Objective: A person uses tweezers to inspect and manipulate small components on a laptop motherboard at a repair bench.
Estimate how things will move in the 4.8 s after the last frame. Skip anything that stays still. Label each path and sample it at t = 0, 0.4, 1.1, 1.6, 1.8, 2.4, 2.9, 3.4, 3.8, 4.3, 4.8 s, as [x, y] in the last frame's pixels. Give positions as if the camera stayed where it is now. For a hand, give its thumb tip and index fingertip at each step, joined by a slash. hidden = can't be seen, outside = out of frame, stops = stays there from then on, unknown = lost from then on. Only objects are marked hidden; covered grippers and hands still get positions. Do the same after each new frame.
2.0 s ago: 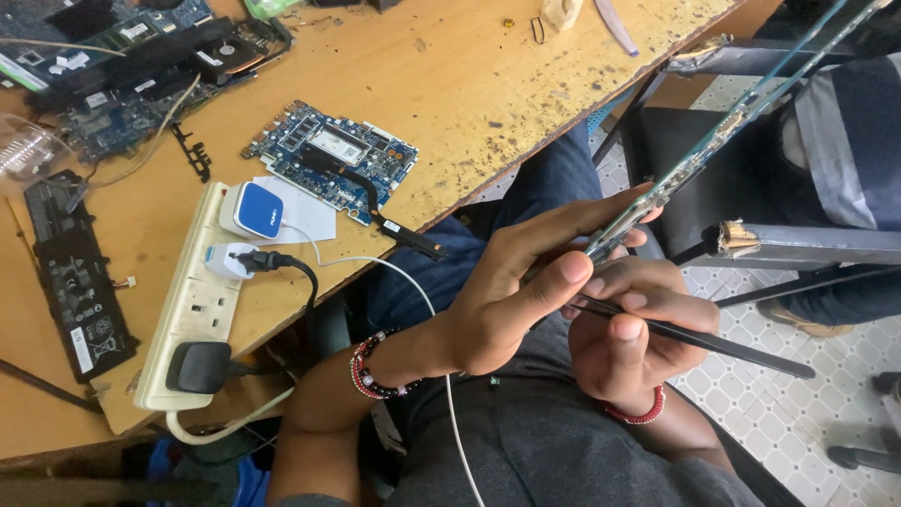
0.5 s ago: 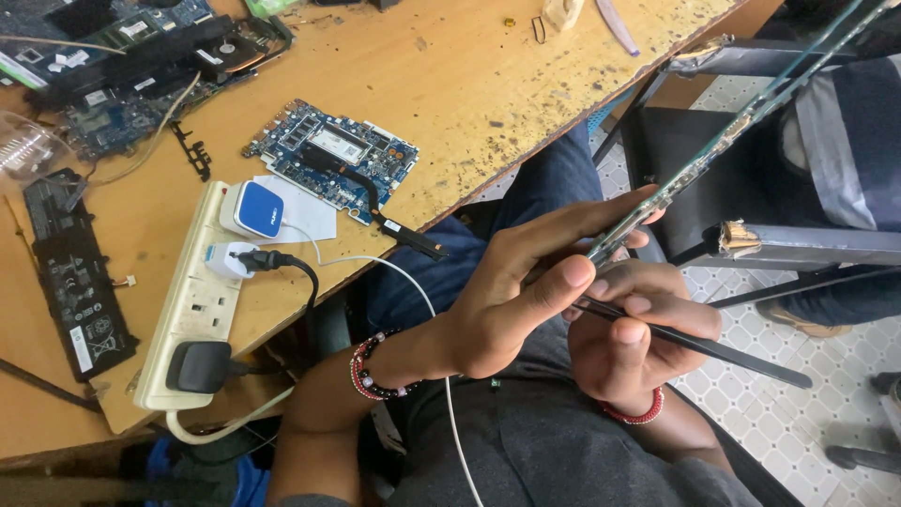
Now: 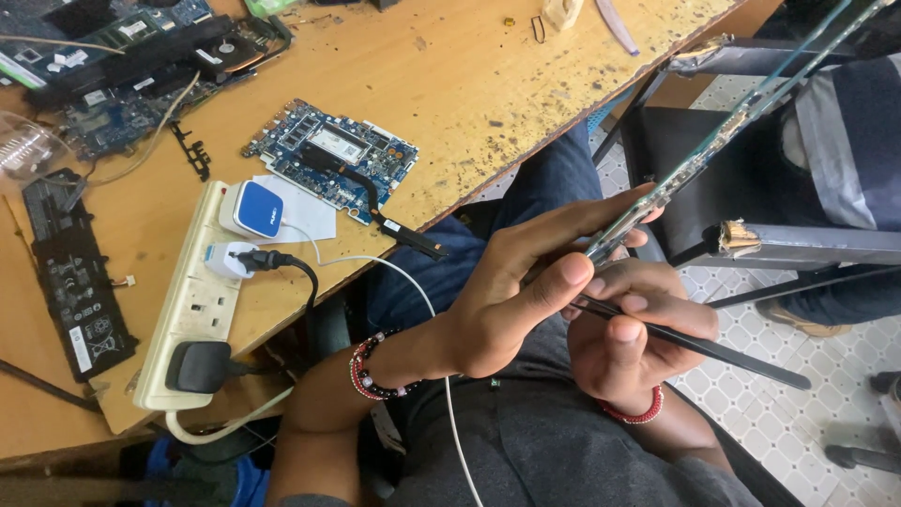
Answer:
large blue laptop motherboard: [662, 190] [660, 195] [658, 189] [658, 194] [658, 195] [658, 194] [660, 195] [654, 190] [564, 197] [509, 183] [503, 185]
black metal tweezers: [694, 344] [695, 341] [692, 339] [694, 340] [693, 339] [694, 342] [693, 342] [688, 342] [726, 335] [659, 293] [644, 289]
left hand: [579, 267]/[640, 193] [581, 269]/[640, 193] [580, 264]/[637, 191] [582, 266]/[641, 193] [581, 265]/[640, 193] [579, 268]/[643, 196] [580, 266]/[642, 193] [579, 263]/[638, 189] [516, 206]/[597, 149] [444, 216]/[443, 184] [437, 202]/[404, 222]
right hand: [633, 323]/[636, 313] [637, 323]/[639, 312] [630, 322]/[634, 311] [636, 323]/[639, 314] [633, 321]/[636, 313] [636, 325]/[639, 315] [637, 325]/[641, 315] [633, 324]/[637, 313] [683, 316]/[687, 303] [628, 265]/[638, 264] [607, 262]/[615, 262]

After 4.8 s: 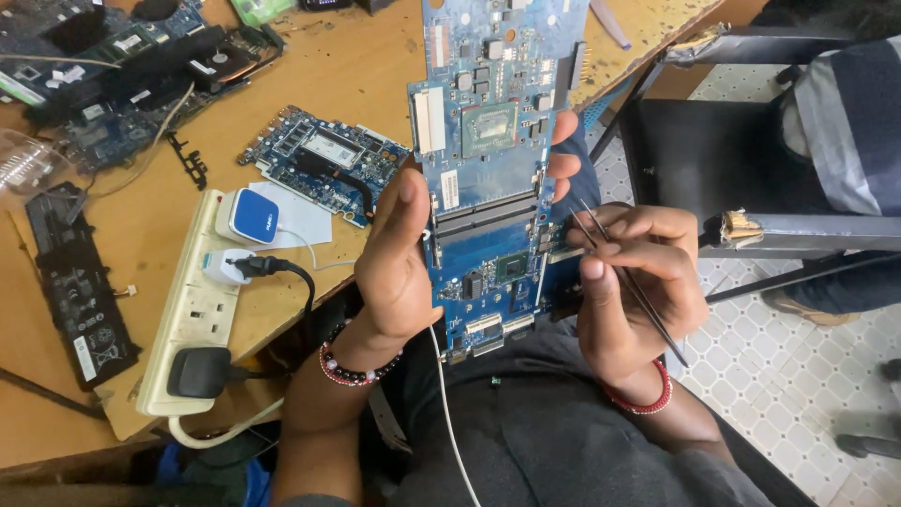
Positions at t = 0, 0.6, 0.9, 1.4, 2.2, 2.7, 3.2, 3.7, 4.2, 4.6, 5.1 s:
large blue laptop motherboard: [490, 186] [251, 160] [175, 182] [153, 176] [389, 149] [497, 159] [516, 216] [509, 199] [472, 141] [483, 158] [496, 201]
black metal tweezers: [632, 284] [629, 286] [615, 276] [606, 257] [592, 262] [699, 255] [736, 255] [736, 249] [701, 258] [677, 279] [666, 285]
left hand: [426, 204]/[395, 226] [205, 240]/[195, 86] [117, 283]/[86, 106] [95, 280]/[64, 142] [365, 204]/[343, 219] [502, 231]/[435, 268] [503, 300]/[542, 269] [521, 252]/[558, 243] [498, 205]/[559, 209] [509, 219]/[565, 226] [519, 250]/[558, 233]
right hand: [596, 259]/[604, 258] [607, 266]/[603, 247] [590, 262]/[589, 240] [595, 238]/[573, 178] [544, 223]/[594, 143] [657, 194]/[739, 122] [708, 200]/[782, 125] [735, 206]/[790, 127] [737, 276]/[724, 219] [650, 260]/[683, 255] [635, 271]/[665, 269]

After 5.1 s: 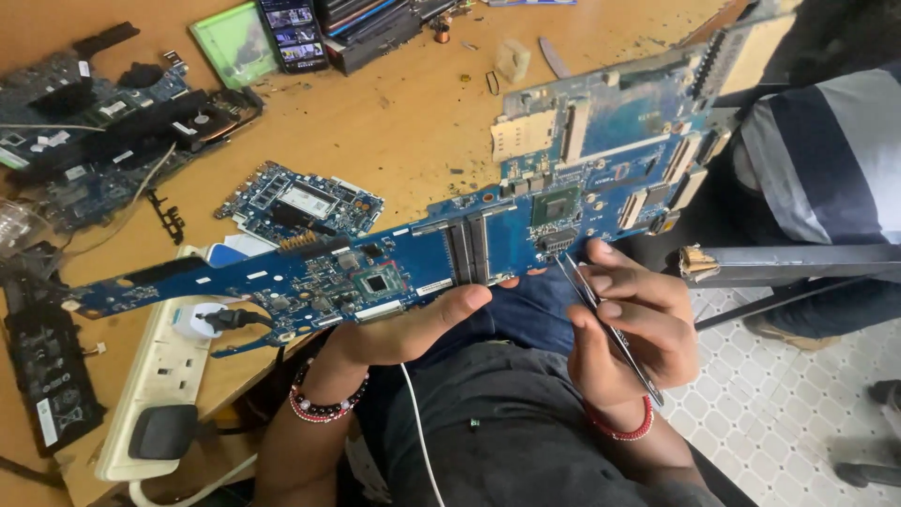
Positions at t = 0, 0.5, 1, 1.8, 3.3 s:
large blue laptop motherboard: [458, 251] [482, 278] [483, 274] [496, 284] [500, 285]
black metal tweezers: [610, 328] [628, 338] [621, 330] [619, 330] [612, 324]
left hand: [478, 297]/[521, 278] [496, 310]/[516, 238] [516, 307]/[537, 229] [530, 323]/[515, 210] [524, 318]/[517, 212]
right hand: [580, 316]/[609, 312] [588, 312]/[619, 311] [578, 304]/[609, 308] [589, 301]/[609, 310] [591, 299]/[606, 305]

